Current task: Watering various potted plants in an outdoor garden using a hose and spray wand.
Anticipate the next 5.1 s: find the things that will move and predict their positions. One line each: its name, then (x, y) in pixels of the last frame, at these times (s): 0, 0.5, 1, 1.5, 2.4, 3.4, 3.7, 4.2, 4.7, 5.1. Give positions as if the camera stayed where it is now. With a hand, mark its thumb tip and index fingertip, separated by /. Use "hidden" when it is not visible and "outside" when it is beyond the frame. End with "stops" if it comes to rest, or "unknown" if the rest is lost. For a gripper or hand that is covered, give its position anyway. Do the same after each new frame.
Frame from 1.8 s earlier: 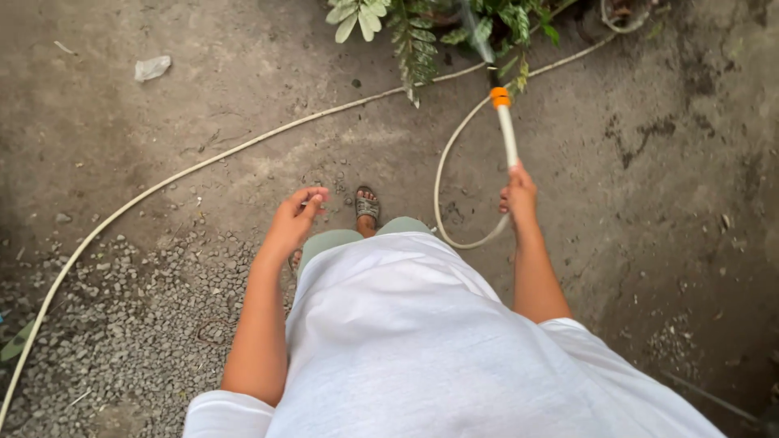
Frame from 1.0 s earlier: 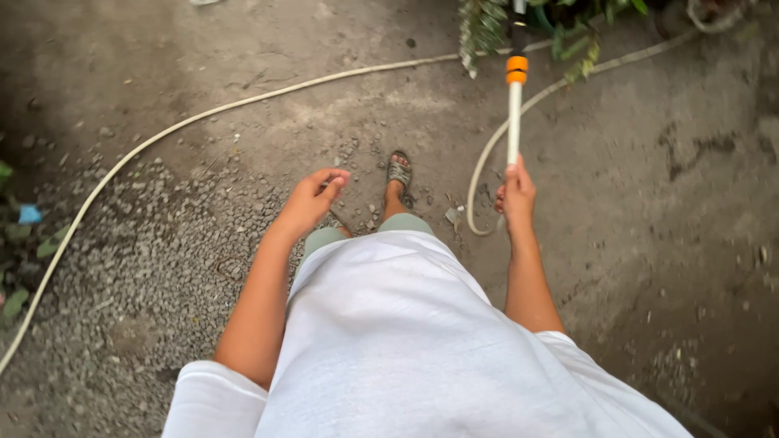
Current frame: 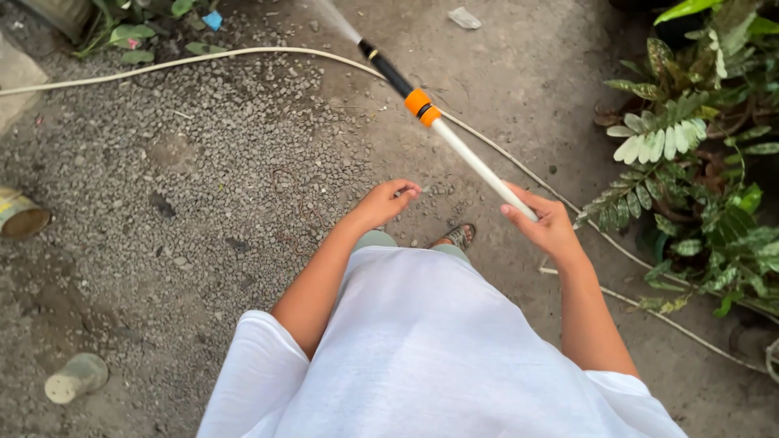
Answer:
white garden hose with orange and black spray nozzle: (443, 130) (470, 117) (443, 132) (482, 99) (409, 144) (427, 143) (515, 96) (425, 140) (476, 121) (487, 125)
right hand: (503, 210)/(505, 185) (510, 207)/(518, 184) (498, 214)/(502, 190) (520, 201)/(533, 175) (487, 232)/(489, 203) (498, 232)/(505, 202) (543, 212)/(558, 186) (496, 232)/(503, 202) (532, 231)/(545, 202) (535, 238)/(550, 211)

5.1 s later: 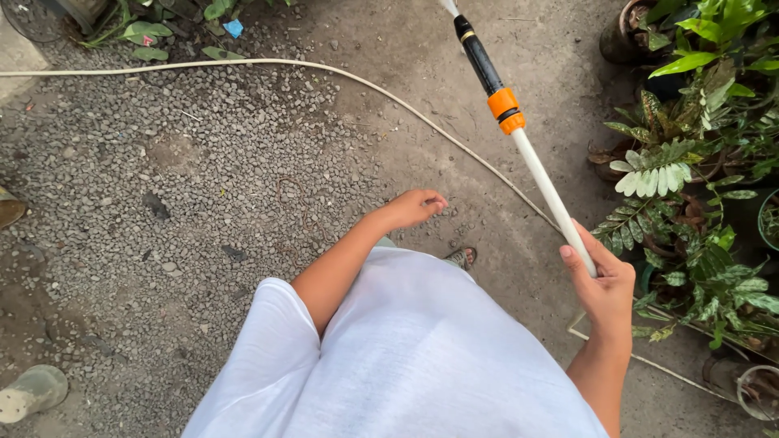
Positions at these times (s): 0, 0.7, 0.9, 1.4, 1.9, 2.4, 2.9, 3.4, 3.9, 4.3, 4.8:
white garden hose with orange and black spray nozzle: (522, 142) (455, 184) (441, 187) (420, 191) (449, 163) (480, 154) (542, 113) (629, 70) (694, 22) outside outside
left hand: (441, 208)/(445, 206) (437, 213)/(440, 211) (434, 215)/(439, 213) (429, 211)/(433, 209) (430, 206)/(434, 205) (430, 204)/(436, 203) (449, 182)/(454, 182) (511, 153)/(514, 154) (514, 128)/(518, 128) (519, 98)/(523, 101) (515, 84)/(518, 87)
right hand: (563, 248)/(576, 224) (522, 279)/(528, 250) (509, 275)/(513, 247) (495, 266)/(496, 241) (514, 249)/(517, 224) (532, 245)/(539, 222) (574, 224)/(584, 196) (638, 195)/(655, 163) (688, 156)/(707, 129) (759, 120)/(772, 105) (700, 119)/(705, 99)

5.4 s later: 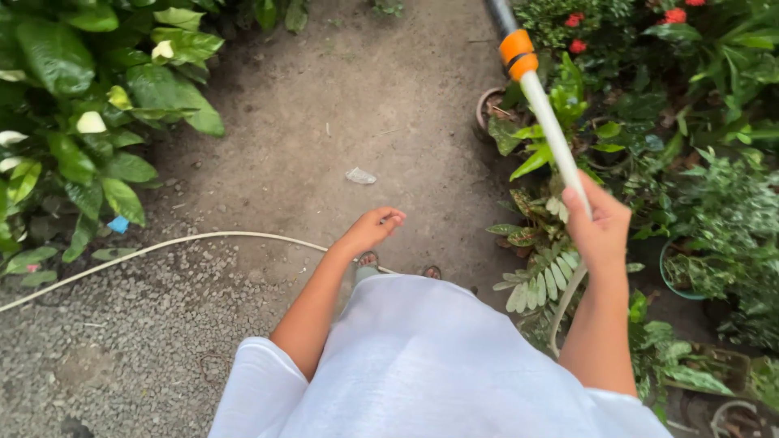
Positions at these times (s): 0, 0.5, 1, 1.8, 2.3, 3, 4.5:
white garden hose with orange and black spray nozzle: (533, 89) (653, 47) (601, 64) (459, 123) (419, 162) (560, 101) (527, 125)
right hand: (568, 191)/(575, 170) (646, 161)/(654, 143) (616, 177)/(625, 159) (529, 213)/(527, 189) (490, 228)/(485, 211) (575, 192)/(580, 177) (555, 228)/(563, 207)

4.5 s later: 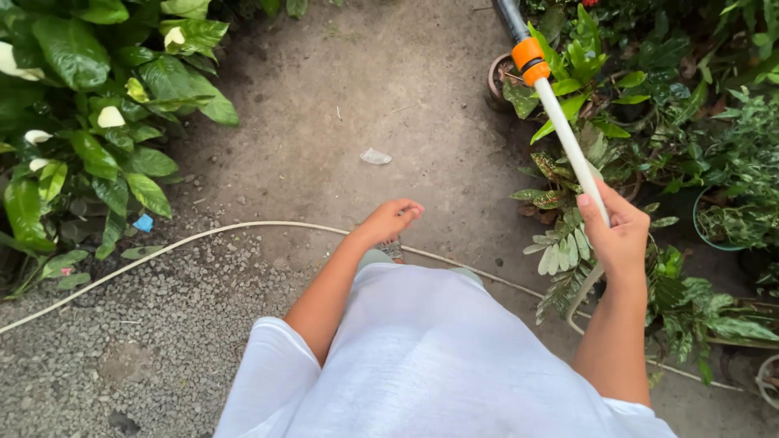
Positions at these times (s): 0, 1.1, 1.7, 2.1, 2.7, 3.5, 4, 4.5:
white garden hose with orange and black spray nozzle: (545, 92) (383, 151) (338, 192) (334, 206) (364, 172) (410, 135) (450, 111) (490, 88)
left hand: (416, 213)/(421, 211) (382, 243)/(388, 238) (362, 246)/(367, 242) (367, 245)/(373, 241) (369, 245)/(375, 240) (373, 241)/(378, 237) (398, 233)/(404, 230) (414, 195)/(418, 193)
right hand: (582, 198)/(589, 175) (454, 222)/(453, 200) (416, 241)/(409, 224) (405, 245)/(400, 232) (426, 223)/(423, 210) (461, 197)/(458, 184) (491, 183)/(487, 170) (523, 172)/(522, 156)

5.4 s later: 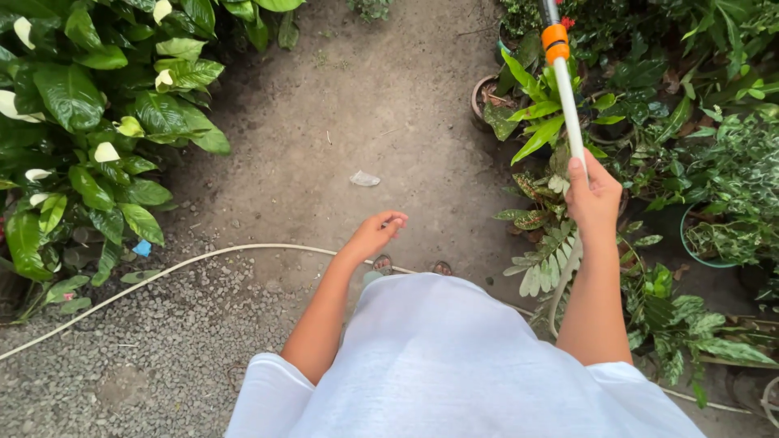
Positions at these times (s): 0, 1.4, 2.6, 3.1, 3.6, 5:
white garden hose with orange and black spray nozzle: (562, 73) (442, 94) (349, 105) (421, 36) (529, 11) (609, 12)
left hand: (399, 223)/(405, 219) (394, 218)/(401, 214) (428, 200)/(438, 196) (436, 180)/(447, 158) (513, 172)/(524, 158) (570, 185)/(576, 170)
right hand: (575, 160)/(575, 148) (500, 173)/(497, 157) (396, 146)/(391, 139) (448, 128)/(455, 109) (526, 115)/(534, 97) (597, 124)/(601, 106)

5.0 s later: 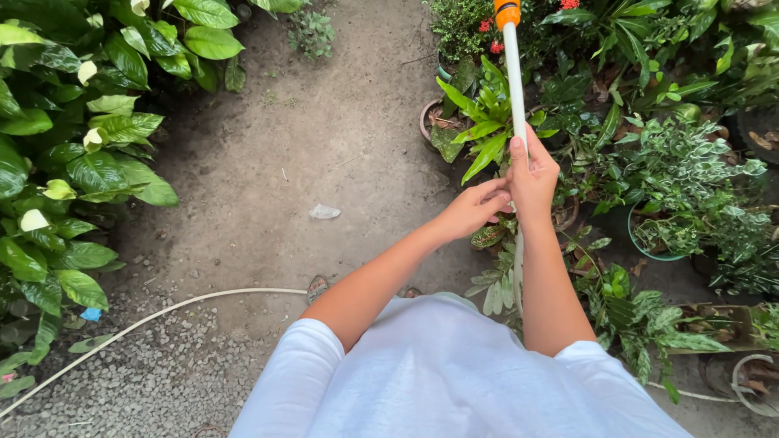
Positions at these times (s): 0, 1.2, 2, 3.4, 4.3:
white garden hose with orange and black spray nozzle: (510, 39) (517, 53) stops
right hand: (516, 140)/(520, 122) (520, 151)/(523, 135) stops

